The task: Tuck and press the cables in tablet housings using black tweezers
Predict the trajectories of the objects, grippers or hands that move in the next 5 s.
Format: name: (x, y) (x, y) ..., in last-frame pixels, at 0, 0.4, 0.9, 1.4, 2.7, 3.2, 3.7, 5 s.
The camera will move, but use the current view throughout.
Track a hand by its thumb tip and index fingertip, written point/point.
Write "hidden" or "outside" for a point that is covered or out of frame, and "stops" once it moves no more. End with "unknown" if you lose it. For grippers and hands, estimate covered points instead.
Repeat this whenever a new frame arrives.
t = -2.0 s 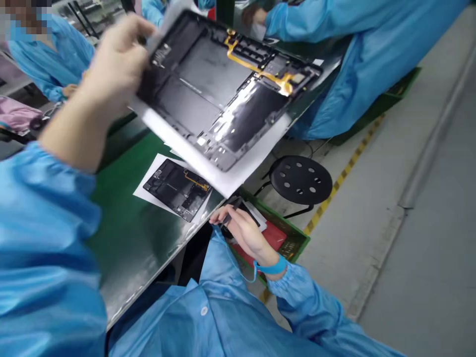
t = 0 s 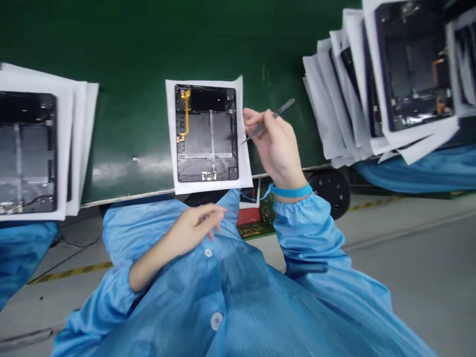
black tweezers: (269, 120) (260, 160) (262, 154) (265, 160) (256, 164) (252, 163) stops
left hand: (226, 211)/(228, 217) (209, 190)/(223, 182) (211, 189)/(225, 175) (215, 185)/(223, 173) (211, 184)/(222, 175) (208, 183)/(217, 172) (214, 183)/(216, 173) (214, 184)/(208, 170)
right hand: (277, 104)/(252, 125) (250, 157)/(234, 171) (250, 152)/(237, 163) (250, 161)/(238, 168) (237, 165)/(231, 172) stops

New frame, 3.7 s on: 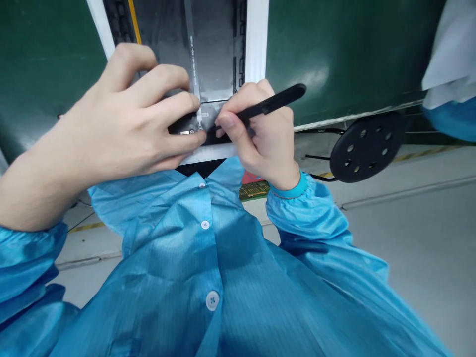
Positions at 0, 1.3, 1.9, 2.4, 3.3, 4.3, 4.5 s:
black tweezers: (260, 108) (256, 109) (251, 102) (274, 85) (297, 83) (381, 48) (354, 56)
left hand: (190, 154)/(199, 133) (192, 155)/(185, 130) (189, 154)/(199, 137) (199, 150)/(204, 133) (201, 152)/(205, 132) (76, 110)/(94, 70) (67, 79)/(100, 70)
right hand: (219, 118)/(216, 131) (220, 118)/(216, 129) (216, 112)/(213, 124) (232, 92)/(231, 119) (262, 82)/(249, 119) (365, 33)/(316, 90) (344, 27)/(301, 88)

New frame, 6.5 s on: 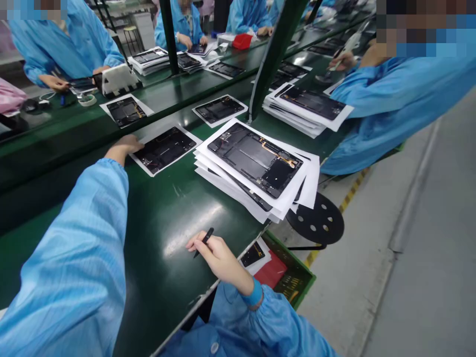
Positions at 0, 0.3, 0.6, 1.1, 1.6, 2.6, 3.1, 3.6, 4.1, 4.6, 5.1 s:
black tweezers: (203, 243) (200, 243) (195, 250) (165, 283) (171, 264) (182, 266) (181, 282) (178, 283) (178, 282) (179, 278) (175, 272)
black tablet housing on white sheet: hidden (138, 144) (110, 231) (134, 271) stops
right hand: (193, 240)/(185, 251) (190, 245)/(186, 251) (182, 256)/(184, 255) (146, 304)/(166, 292) (156, 279)/(172, 277) (166, 281)/(176, 276) (164, 295)/(173, 296) (163, 298)/(173, 300) (161, 298)/(171, 299) (163, 294)/(172, 297) (163, 287)/(176, 294)

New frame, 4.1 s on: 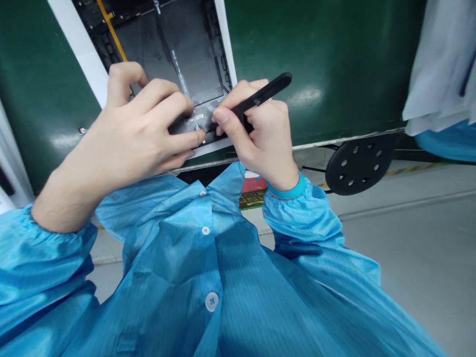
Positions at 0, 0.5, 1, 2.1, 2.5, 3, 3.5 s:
black tweezers: (251, 102) (254, 99) (251, 83) (281, 64) (276, 72) (268, 79) (281, 75)
left hand: (196, 144)/(196, 137) (192, 149)/(199, 136) (193, 149)/(205, 137) (201, 141)/(217, 121) (204, 140)/(215, 120) (198, 143)/(213, 116) (201, 143)/(215, 125)
right hand: (215, 108)/(215, 129) (218, 104)/(215, 128) (216, 99)/(225, 126) (244, 68)/(232, 102) (241, 76)/(235, 109) (234, 86)/(231, 113) (246, 74)/(235, 109)

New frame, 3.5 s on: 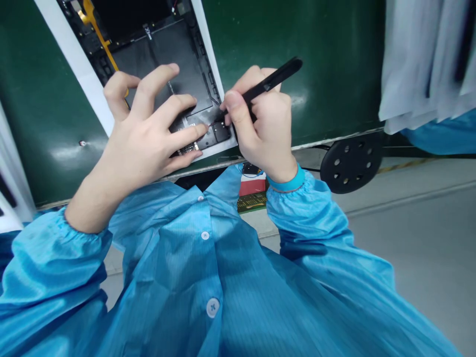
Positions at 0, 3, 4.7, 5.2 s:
right hand: (228, 90)/(223, 119) (233, 170)/(234, 175) unknown

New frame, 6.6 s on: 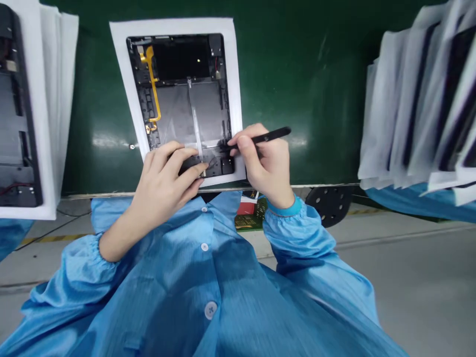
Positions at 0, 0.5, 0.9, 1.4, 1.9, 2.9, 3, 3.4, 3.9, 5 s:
black tweezers: (257, 140) (259, 134) (262, 146) (262, 156) (250, 160) (247, 158) (245, 158) (242, 159) (240, 148) (270, 141)
left hand: (199, 177)/(204, 166) (199, 176)/(207, 166) (197, 180)/(210, 170) (196, 180)/(209, 167) (190, 182)/(206, 171) (199, 183)/(198, 170) (197, 182)/(198, 171) (196, 181)/(201, 168) (196, 176)/(198, 167) (199, 179)/(203, 168)
right hand: (241, 137)/(228, 152) (245, 129)/(233, 150) (248, 143)/(230, 157) (243, 153)/(235, 162) (230, 160)/(222, 167) (230, 159)/(221, 170) (228, 159)/(222, 171) (226, 160)/(220, 169) (220, 155)/(218, 168) (253, 138)/(241, 154)

